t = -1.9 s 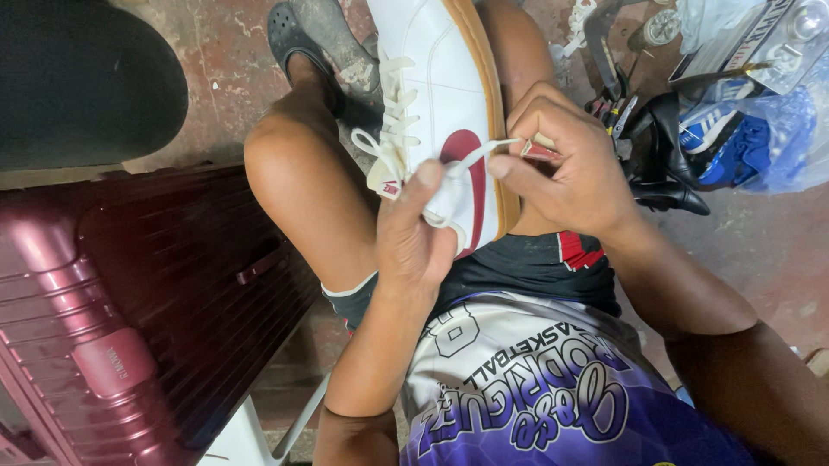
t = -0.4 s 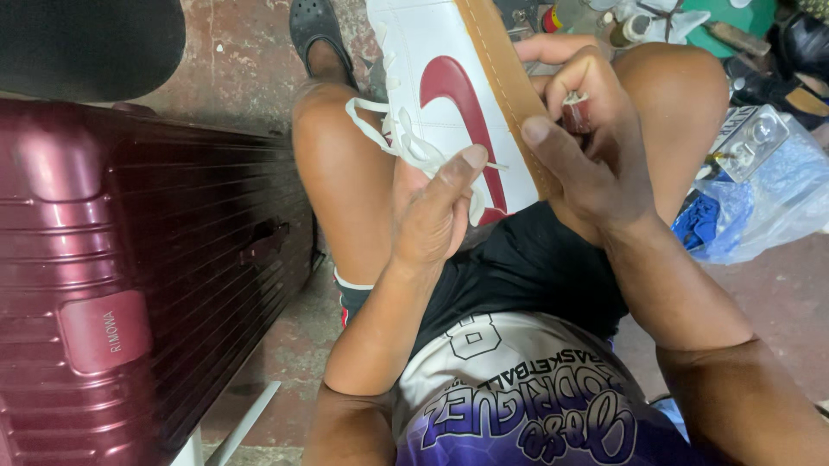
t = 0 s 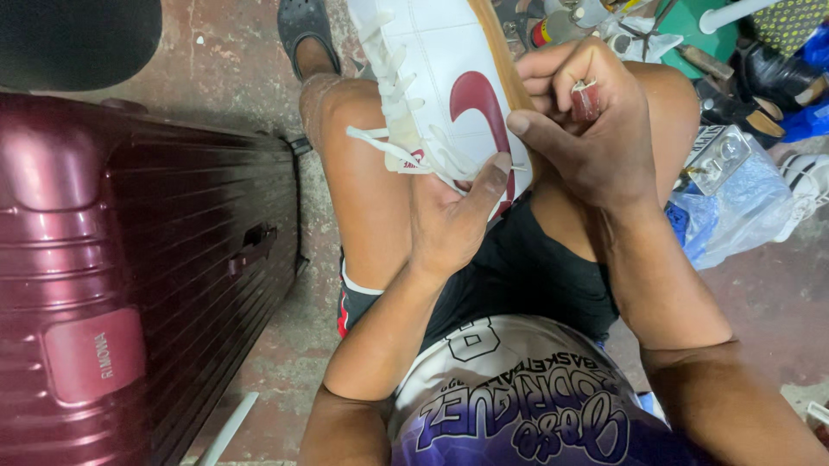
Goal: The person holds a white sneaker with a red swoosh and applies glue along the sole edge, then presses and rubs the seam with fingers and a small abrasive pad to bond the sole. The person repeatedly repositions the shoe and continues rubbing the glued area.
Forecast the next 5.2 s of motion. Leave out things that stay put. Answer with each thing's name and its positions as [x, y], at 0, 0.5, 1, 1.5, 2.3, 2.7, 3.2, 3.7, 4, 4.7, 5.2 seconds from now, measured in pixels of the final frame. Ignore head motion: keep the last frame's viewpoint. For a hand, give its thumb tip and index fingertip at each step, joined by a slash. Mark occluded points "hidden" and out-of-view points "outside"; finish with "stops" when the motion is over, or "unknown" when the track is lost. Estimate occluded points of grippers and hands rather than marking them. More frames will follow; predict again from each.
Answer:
white sneaker with red swoosh: [443, 78] [437, 78] [415, 82] [428, 87] [519, 88] [529, 88] [544, 88] [549, 90] [550, 87] [556, 81] [562, 83]
small red abrasive pad: [586, 101] [561, 101] [529, 113] [567, 110] [661, 137] [633, 148] [662, 139] [601, 142] [603, 141] [620, 111] [653, 123]
left hand: [504, 162]/[492, 128] [490, 155]/[489, 126] [433, 157]/[420, 93] [476, 154]/[464, 113] [548, 174]/[539, 137] [549, 174]/[538, 136] [571, 166]/[564, 151] [583, 172]/[583, 151] [584, 168]/[583, 146] [582, 168]/[578, 148] [588, 164]/[582, 145]
right hand: [512, 116]/[561, 106] [510, 107]/[542, 104] [509, 122]/[508, 120] [526, 118]/[547, 113] [684, 135]/[653, 134] [647, 134]/[633, 134] [649, 141]/[661, 126] [606, 137]/[614, 136] [594, 147]/[606, 140] [613, 118]/[632, 103] [646, 132]/[650, 115]

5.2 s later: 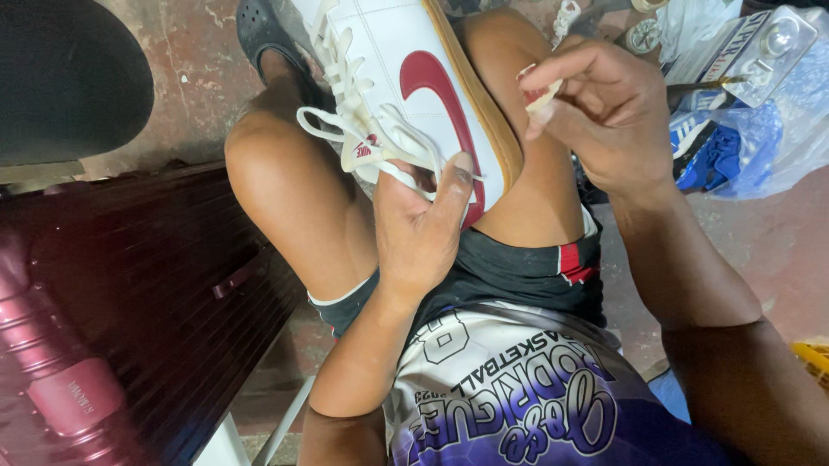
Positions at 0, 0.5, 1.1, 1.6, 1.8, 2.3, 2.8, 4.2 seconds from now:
small red abrasive pad: [538, 92] [503, 120] [521, 101] [529, 112] [532, 116] [539, 126] [509, 105] [510, 104]
left hand: [463, 162]/[459, 139] [474, 156]/[469, 137] [480, 154]/[459, 157] [484, 157]/[465, 161] [486, 159]/[470, 161] [480, 155]/[470, 147] [477, 158]/[469, 141] [469, 152]/[465, 126]
right hand: [532, 104]/[532, 83] [508, 110]/[518, 118] [498, 100]/[516, 110] [503, 111]/[519, 117] [506, 110]/[522, 119] [501, 106]/[515, 113] [511, 98]/[521, 92] [481, 97]/[495, 99]

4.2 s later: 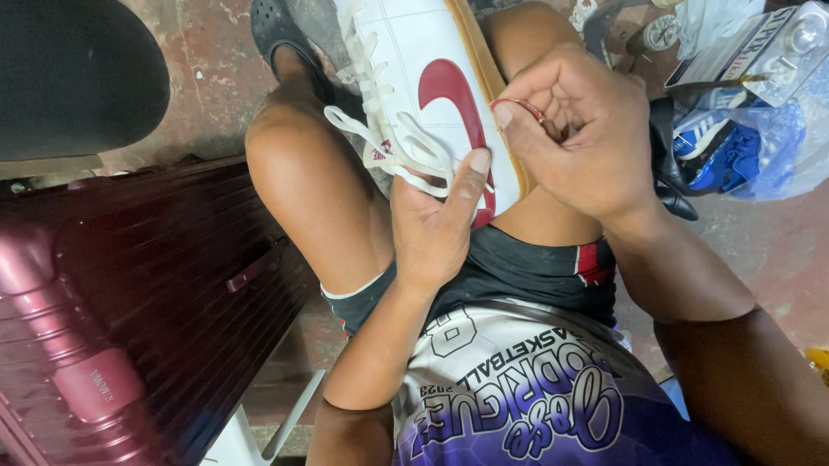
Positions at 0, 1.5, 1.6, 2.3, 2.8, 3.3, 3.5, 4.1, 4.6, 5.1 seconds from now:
white sneaker with red swoosh: [430, 84] [431, 85] [431, 84] [437, 86] [434, 87] [433, 87] [437, 89] [454, 86] stops
small red abrasive pad: [525, 109] [531, 92] [532, 96] [537, 119] [547, 157] [547, 120] [566, 107] [563, 123] [561, 134] [561, 135]
left hand: [483, 156]/[479, 130] [491, 158]/[481, 138] [490, 157]/[480, 133] [496, 160]/[487, 143] [494, 159]/[484, 144] [493, 160]/[482, 144] [494, 162]/[479, 142] [519, 162]/[507, 157] [505, 167]/[486, 168] [514, 164]/[502, 154]
right hand: [496, 102]/[510, 104] [498, 79]/[510, 82] [501, 100]/[516, 107] [505, 102]/[523, 108] [524, 145]/[538, 141] [517, 105]/[531, 106] [541, 102]/[545, 93] [533, 140]/[554, 132] [525, 125]/[540, 121] [533, 125]/[550, 118]

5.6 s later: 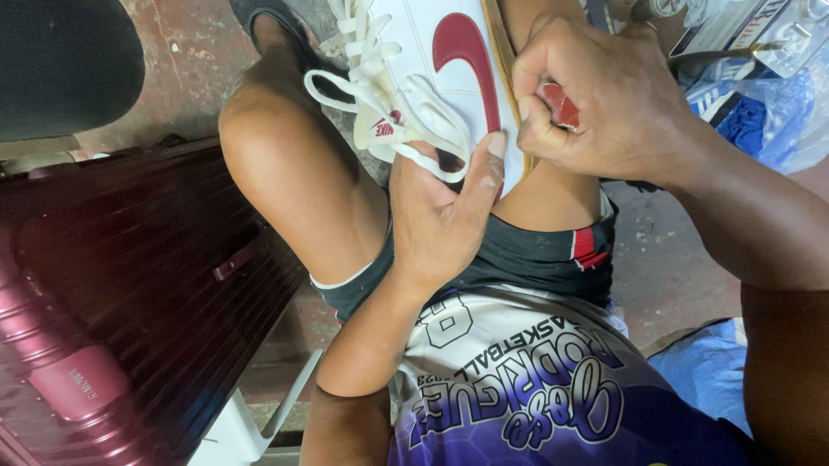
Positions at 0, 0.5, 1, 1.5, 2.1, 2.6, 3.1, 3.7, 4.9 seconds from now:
small red abrasive pad: [560, 105] [554, 103] [548, 102] [561, 109] [582, 120] [572, 110] [563, 102] hidden [570, 111]
left hand: [496, 145]/[480, 140] [501, 139]/[485, 135] [505, 138]/[488, 135] [496, 142]/[478, 129] [464, 140]/[457, 113] [495, 134]/[477, 124] [484, 143]/[467, 132] [502, 136]/[488, 128] [493, 139]/[468, 110]
right hand: [517, 107]/[536, 87] [524, 94]/[537, 89] [524, 97]/[535, 81] [521, 113]/[539, 96] [527, 102]/[547, 102] [508, 103]/[536, 89] [504, 101]/[523, 82] [527, 96]/[550, 93] [521, 103]/[538, 90]

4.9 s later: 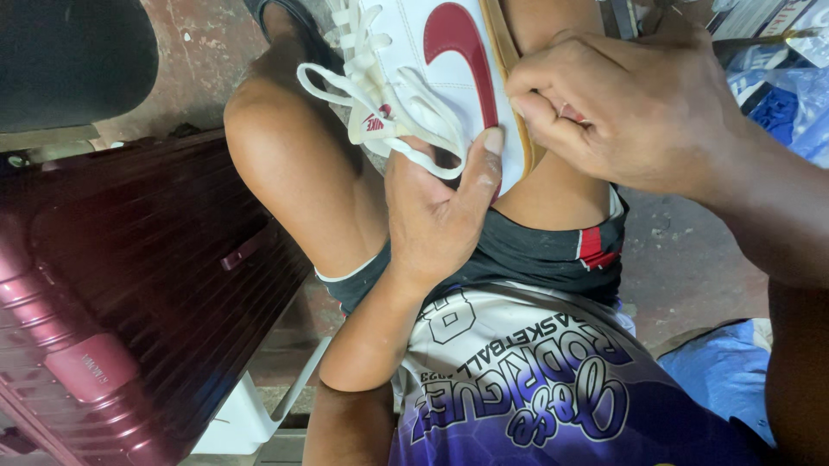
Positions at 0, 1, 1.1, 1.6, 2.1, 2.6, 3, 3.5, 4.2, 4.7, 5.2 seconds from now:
white sneaker with red swoosh: [433, 52] [420, 58] [404, 60] [371, 118] [345, 158] [324, 182] [326, 172] [325, 173] [322, 175] [335, 170] [331, 179]
small red abrasive pad: [573, 115] [572, 81] [565, 84] [482, 145] hidden hidden hidden hidden hidden hidden hidden
left hand: [494, 142]/[469, 113] [475, 143]/[461, 133] [462, 138]/[446, 123] [403, 227]/[335, 132] [303, 242]/[273, 248] [344, 261]/[320, 263] [346, 251]/[325, 247] [352, 245]/[326, 245] [346, 256]/[346, 244] [316, 286]/[324, 280] [368, 264]/[349, 260]
right hand: [523, 106]/[540, 94] [523, 97]/[534, 72] [516, 100]/[527, 76] [484, 185]/[455, 70] [401, 218]/[378, 137] [375, 231]/[365, 160] [377, 223]/[378, 168] [371, 224]/[365, 167] [377, 225]/[362, 162] [384, 212]/[370, 164] [372, 219]/[360, 157]

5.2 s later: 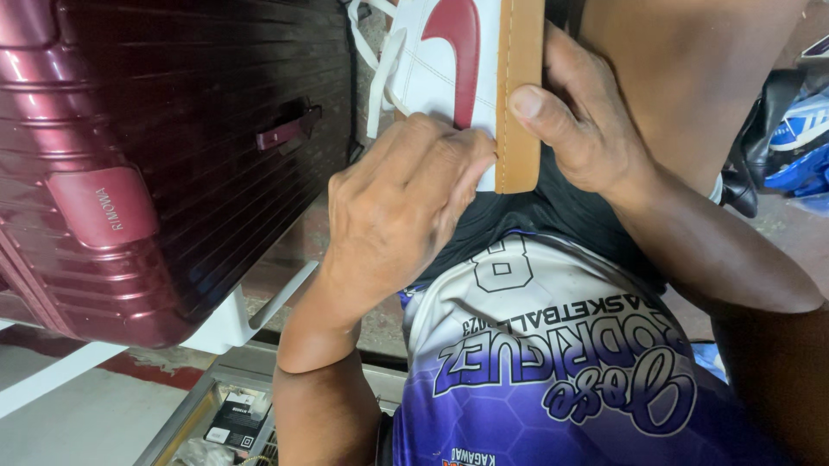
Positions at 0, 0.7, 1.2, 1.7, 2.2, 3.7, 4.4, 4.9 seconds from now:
white sneaker with red swoosh: [466, 39] [478, 35] [473, 33] [469, 35] [480, 22] outside outside outside
small red abrasive pad: hidden hidden hidden hidden hidden [779, 14] outside outside
left hand: [489, 152]/[477, 136] [477, 152]/[469, 139] [492, 155]/[484, 141] [488, 141]/[487, 126] [390, 116]/[410, 118] [588, 16]/outside [609, 7]/outside [619, 27]/outside
right hand: [519, 94]/[495, 32] [540, 80]/[502, 46] [531, 91]/[501, 25] [524, 87]/[497, 33] [546, 88]/[505, 20] outside outside outside

